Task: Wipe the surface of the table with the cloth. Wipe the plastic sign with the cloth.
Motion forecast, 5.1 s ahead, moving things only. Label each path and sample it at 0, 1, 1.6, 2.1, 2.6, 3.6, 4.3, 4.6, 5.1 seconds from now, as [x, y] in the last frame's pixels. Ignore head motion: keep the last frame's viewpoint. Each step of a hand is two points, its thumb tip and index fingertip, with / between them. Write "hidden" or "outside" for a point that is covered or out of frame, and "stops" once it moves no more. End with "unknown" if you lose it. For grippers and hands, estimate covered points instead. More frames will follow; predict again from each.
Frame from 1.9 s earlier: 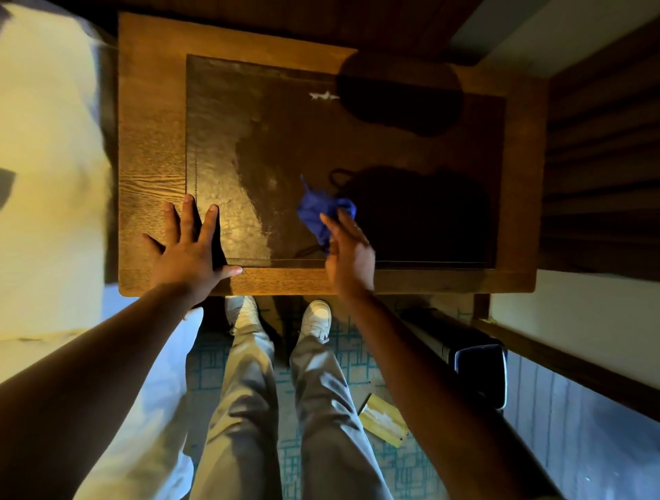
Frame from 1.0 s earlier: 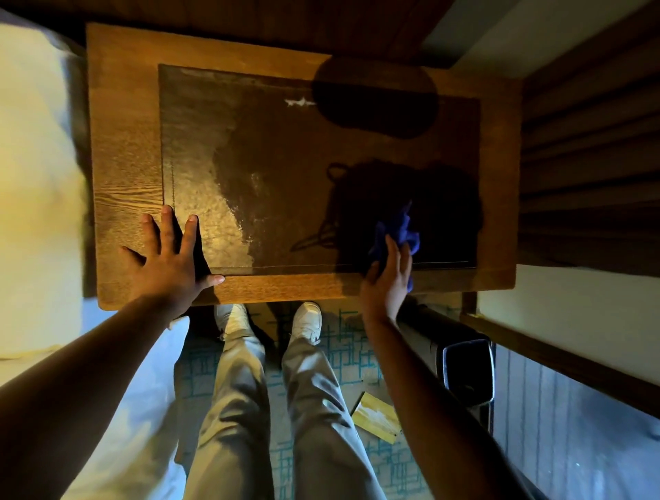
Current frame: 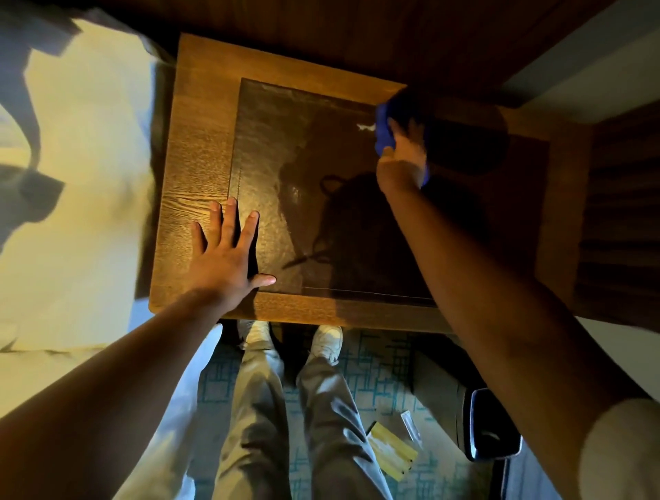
blue cloth: [397, 132] [429, 274] [439, 323] [491, 330] [611, 398] outside outside [373, 498] [368, 487]
left hand: [275, 276]/[249, 211] [275, 277]/[251, 210] [390, 287]/[364, 268] [515, 322]/[512, 314] [619, 358]/[617, 346] [457, 479]/[475, 465] [407, 451]/[435, 446] [424, 447]/[424, 426] [416, 442]/[407, 421]
right hand: [390, 147]/[396, 118] [425, 304]/[425, 278] [440, 300]/[457, 290] [509, 329]/[508, 313] [639, 408]/[600, 373] outside outside outside [369, 491]/[370, 491]

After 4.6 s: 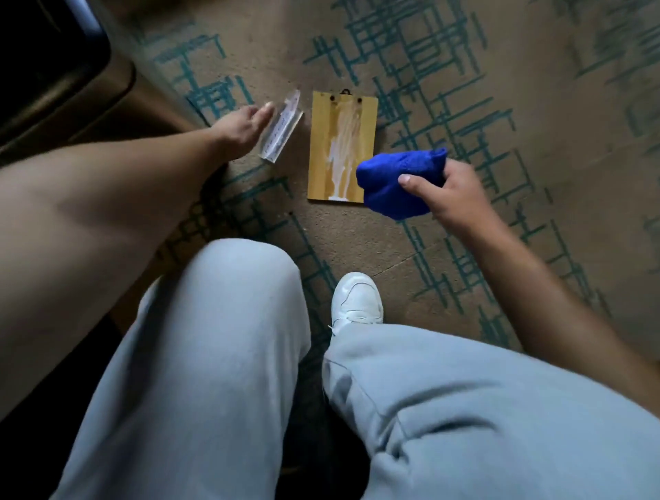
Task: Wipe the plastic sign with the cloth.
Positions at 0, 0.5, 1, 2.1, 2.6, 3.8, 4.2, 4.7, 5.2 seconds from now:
blue cloth: [398, 182] [386, 198] [389, 205] outside [249, 29] outside [272, 111] [337, 72] [372, 97]
clear plastic sign: [280, 127] [288, 127] [296, 130] [260, 45] outside outside outside [271, 13] [277, 33]
left hand: [274, 105]/[254, 114] [286, 117]/[273, 144] [301, 117]/[293, 142] outside/[331, 21] outside outside outside/[224, 45] outside/[273, 42] outside/[229, 19]
right hand: [405, 179]/[403, 170] [390, 196]/[392, 189] [394, 201]/[396, 193] outside outside [114, 10]/outside [230, 82]/[184, 26] outside outside

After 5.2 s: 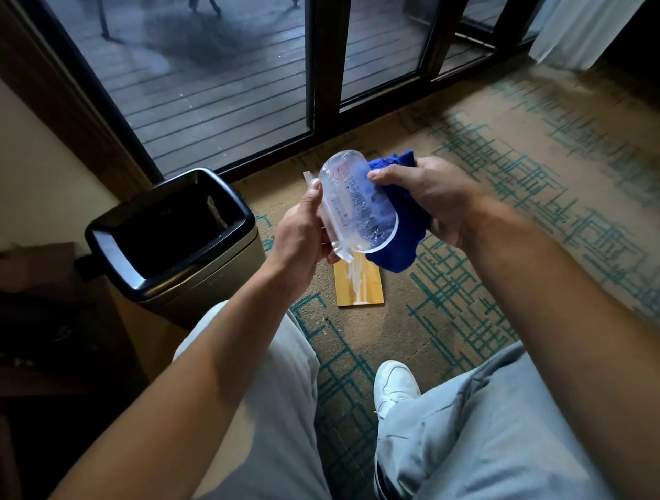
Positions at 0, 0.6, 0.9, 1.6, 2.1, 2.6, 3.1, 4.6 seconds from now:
blue cloth: [400, 213] [366, 217] [362, 245] [362, 268] [349, 248] [416, 209] [377, 233] [357, 243]
clear plastic sign: [355, 203] [337, 219] [327, 205] [314, 207] [301, 180] [349, 198] [339, 211] [277, 182]
left hand: [315, 179]/[347, 200] [321, 186]/[333, 212] [301, 180]/[319, 209] [279, 174]/[308, 207] [267, 181]/[304, 196] [307, 181]/[349, 187] [306, 187]/[342, 206] [274, 165]/[282, 171]
right hand: [368, 181]/[369, 186] [340, 186]/[344, 170] [328, 224]/[331, 226] [335, 253]/[324, 249] [328, 227]/[331, 213] [398, 171]/[403, 170] [359, 191]/[348, 198] [332, 224]/[335, 212]

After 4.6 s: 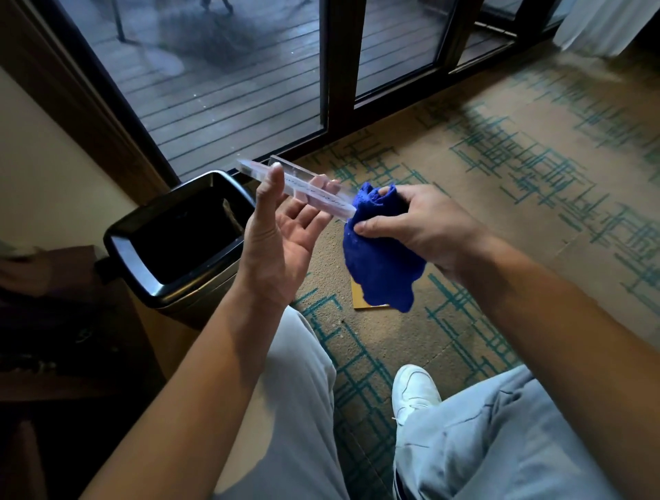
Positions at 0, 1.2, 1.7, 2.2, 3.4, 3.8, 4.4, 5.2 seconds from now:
blue cloth: [381, 249] [408, 230] [407, 265] [424, 229] [409, 253] [430, 226] [446, 148] [353, 251]
clear plastic sign: [297, 187] [374, 244] [319, 204] [305, 199] [378, 276] [381, 251] [375, 227] [313, 193]
left hand: [295, 170]/[301, 174] [389, 244]/[374, 227] [327, 183]/[325, 187] [281, 170]/[326, 171] [366, 226]/[377, 243] [345, 221]/[366, 222] [335, 199]/[408, 210] [295, 183]/[340, 183]
right hand: [354, 230]/[357, 217] [385, 197]/[378, 205] [386, 242]/[386, 251] [406, 189]/[400, 197] [383, 196]/[389, 224] [412, 183]/[405, 196] [455, 108]/[445, 97] [333, 225]/[322, 216]

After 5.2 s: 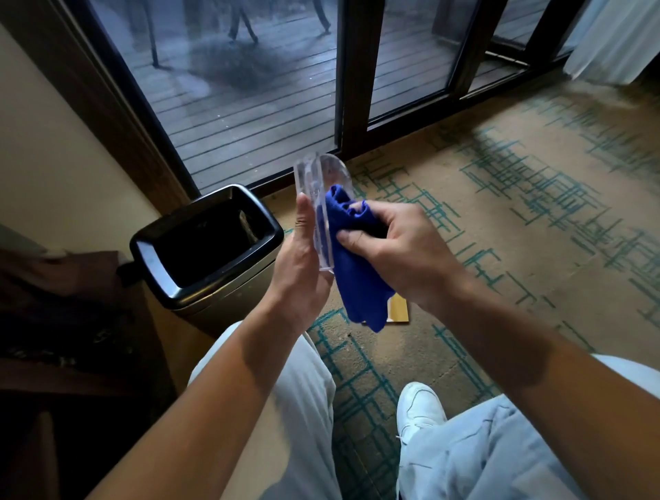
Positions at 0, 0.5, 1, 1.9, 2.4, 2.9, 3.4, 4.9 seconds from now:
blue cloth: [358, 260] [407, 212] [378, 277] [389, 259] [384, 182] [336, 261] [416, 207] [423, 253]
clear plastic sign: [323, 206] [368, 232] [342, 213] [342, 227] [355, 245] [337, 211] [353, 240] [371, 203]
left hand: [307, 196]/[348, 197] [361, 223]/[379, 224] [326, 202]/[349, 204] [334, 228]/[353, 240] [340, 224]/[367, 241] [338, 249]/[333, 248] [348, 231]/[362, 245] [360, 166]/[374, 186]
right hand: [340, 235]/[331, 226] [405, 163]/[392, 165] [358, 234]/[346, 250] [359, 214]/[362, 220] [370, 168]/[365, 159] [333, 270]/[318, 258] [397, 164]/[394, 155] [390, 195]/[383, 214]

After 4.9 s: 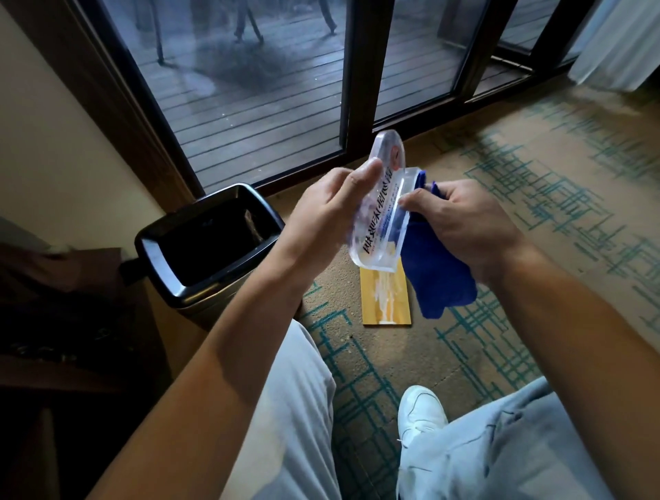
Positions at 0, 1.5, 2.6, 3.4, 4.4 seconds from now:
blue cloth: [433, 256] [439, 257] [380, 223] [418, 229] [391, 216]
clear plastic sign: [383, 204] [355, 174] [355, 175] [358, 210] [357, 214]
left hand: [374, 167]/[385, 187] [365, 149]/[375, 192] [325, 164]/[327, 179] [328, 175]/[326, 194] [330, 182]/[334, 199]
right hand: [401, 197]/[393, 216] [398, 216]/[405, 207] [371, 202]/[363, 180] [411, 176]/[400, 162] [387, 169]/[372, 193]

